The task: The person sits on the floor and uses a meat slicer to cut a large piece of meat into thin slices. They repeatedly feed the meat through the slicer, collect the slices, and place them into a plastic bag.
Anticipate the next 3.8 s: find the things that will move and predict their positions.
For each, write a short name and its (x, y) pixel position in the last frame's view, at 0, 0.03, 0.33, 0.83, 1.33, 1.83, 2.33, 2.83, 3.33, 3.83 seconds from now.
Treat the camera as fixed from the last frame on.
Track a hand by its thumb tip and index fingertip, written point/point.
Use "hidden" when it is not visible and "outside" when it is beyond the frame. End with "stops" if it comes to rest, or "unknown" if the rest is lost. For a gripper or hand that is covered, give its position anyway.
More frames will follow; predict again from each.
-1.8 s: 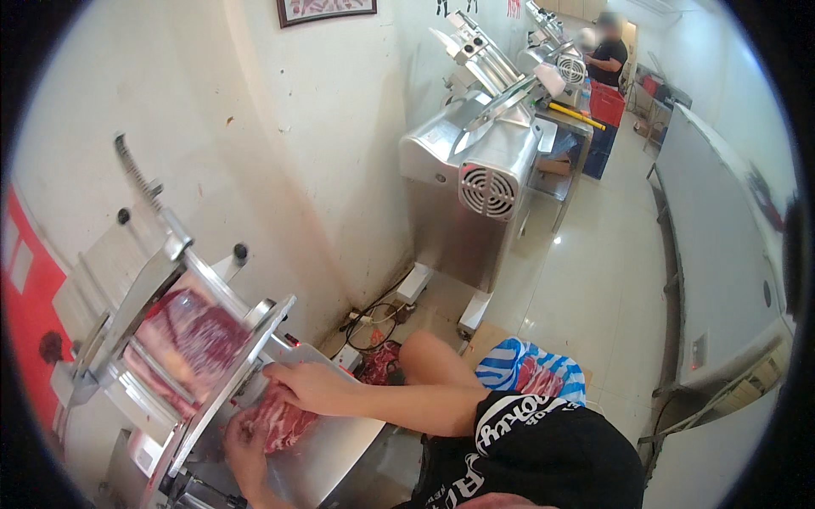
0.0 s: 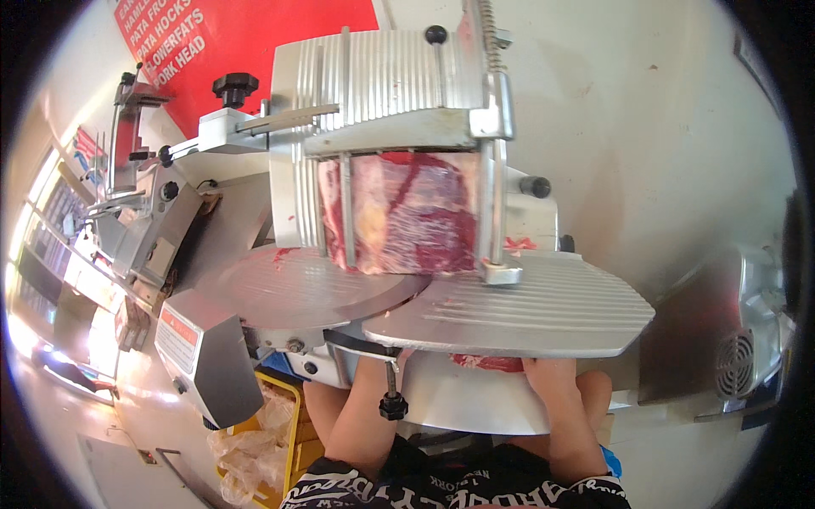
stack of thin meat slices: (486, 363) (495, 365) (551, 367) (546, 365) (530, 356) (567, 351) (538, 337) (544, 339) (551, 331) (539, 341)
left hand: (366, 298)/(384, 284) (375, 300)/(393, 287) (477, 321)/(480, 308) (505, 328)/(490, 304) (436, 286)/(453, 279) (558, 332)/(549, 312) (468, 258)/(475, 257) (484, 284)/(487, 268) (513, 315)/(501, 295) (461, 268)/(470, 270)
right hand: (518, 345)/(525, 324) (527, 347)/(534, 327) (584, 352)/(586, 333) (584, 354)/(592, 333) (551, 374)/(555, 341) (582, 324)/(580, 300) (569, 327)/(570, 310) (575, 322)/(578, 299) (584, 319)/(587, 296) (573, 337)/(577, 315)

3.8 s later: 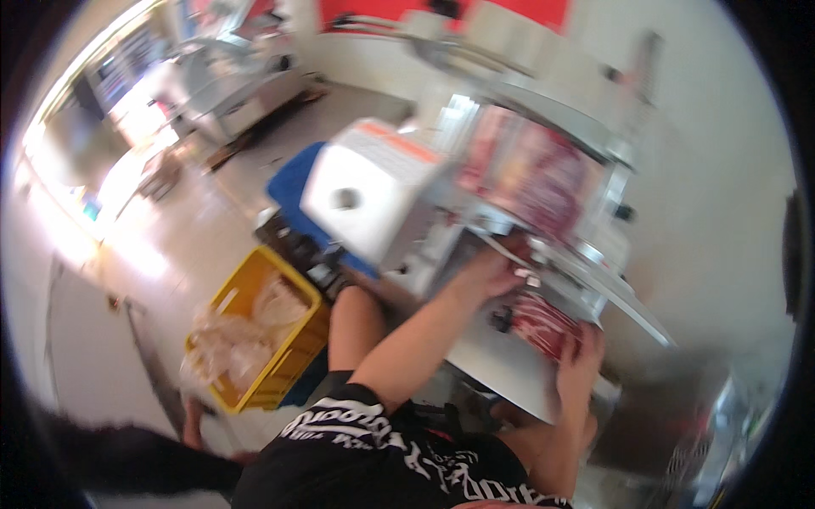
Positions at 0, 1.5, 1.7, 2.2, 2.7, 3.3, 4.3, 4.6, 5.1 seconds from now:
stack of thin meat slices: (545, 326) (540, 330) (549, 326) (548, 328) (548, 328) (543, 327) (557, 332) (560, 333) (570, 379)
left hand: (526, 232)/(530, 239) (497, 257)/(501, 247) (549, 333)/(560, 308) (495, 224)/(509, 220) (496, 231)/(508, 234) (500, 287)/(507, 269) (561, 336)/(555, 300) (556, 325)/(559, 278) (557, 370)/(570, 339)
right hand: (572, 336)/(582, 323) (577, 336)/(593, 325) (561, 325)/(572, 313) (589, 342)/(606, 329) (601, 350)/(615, 338) (589, 343)/(602, 329) (551, 355)/(554, 351) (548, 360)/(547, 359) (587, 381)/(576, 369)

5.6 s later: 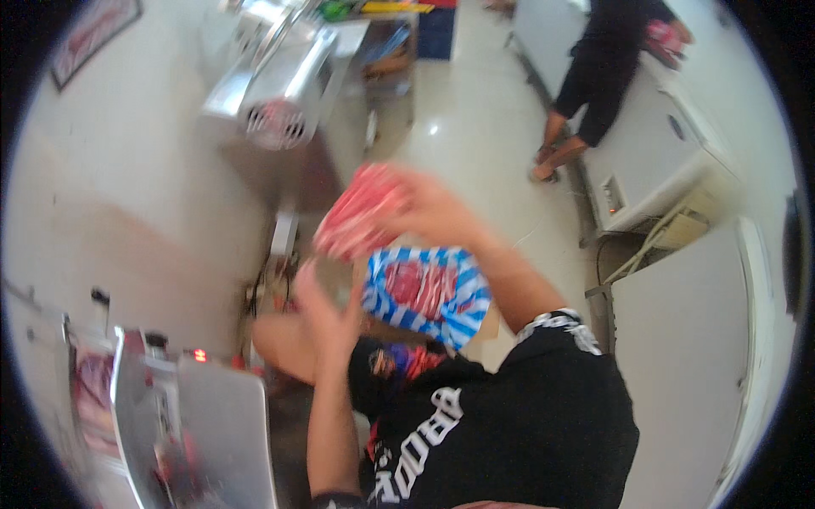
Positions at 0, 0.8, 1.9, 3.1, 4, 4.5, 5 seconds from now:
stack of thin meat slices: (365, 210) (429, 292) (453, 293) (453, 296) (469, 290) (469, 294) (450, 293)
left hand: (361, 286)/(315, 261) (372, 277)/(370, 274) (381, 272)/(379, 267) (381, 274)/(377, 270) (384, 274)/(380, 269) (377, 272)/(374, 269) (368, 271)/(365, 268)
right hand: (377, 226)/(366, 178) (436, 274)/(441, 254) (454, 283)/(485, 261) (453, 285)/(477, 272) (479, 285)/(487, 260) (503, 302)/(487, 270) (460, 304)/(467, 294)

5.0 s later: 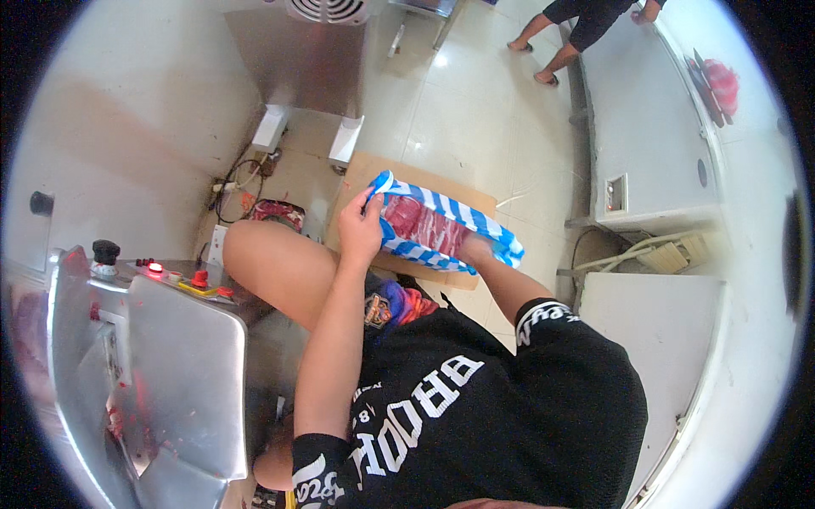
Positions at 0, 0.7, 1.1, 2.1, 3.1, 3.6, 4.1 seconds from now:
blue and white striped plastic bag: (439, 227) (435, 229) (439, 230) (373, 250) stops
single thin meat slice: hidden hidden hidden hidden (137, 406) (162, 353) (165, 376)
left hand: (379, 194)/(374, 189) (386, 194)/(381, 189) (391, 194)/(387, 189) (149, 400)/(145, 383) (116, 416)/(111, 405) (158, 373)/(144, 368) (113, 426)/(108, 407)
right hand: (453, 249)/(460, 241) (448, 242)/(475, 235) (448, 251)/(477, 238) (207, 266)/(211, 261) (202, 238)/(207, 233) (155, 323)/(138, 312) (166, 344)/(149, 340)

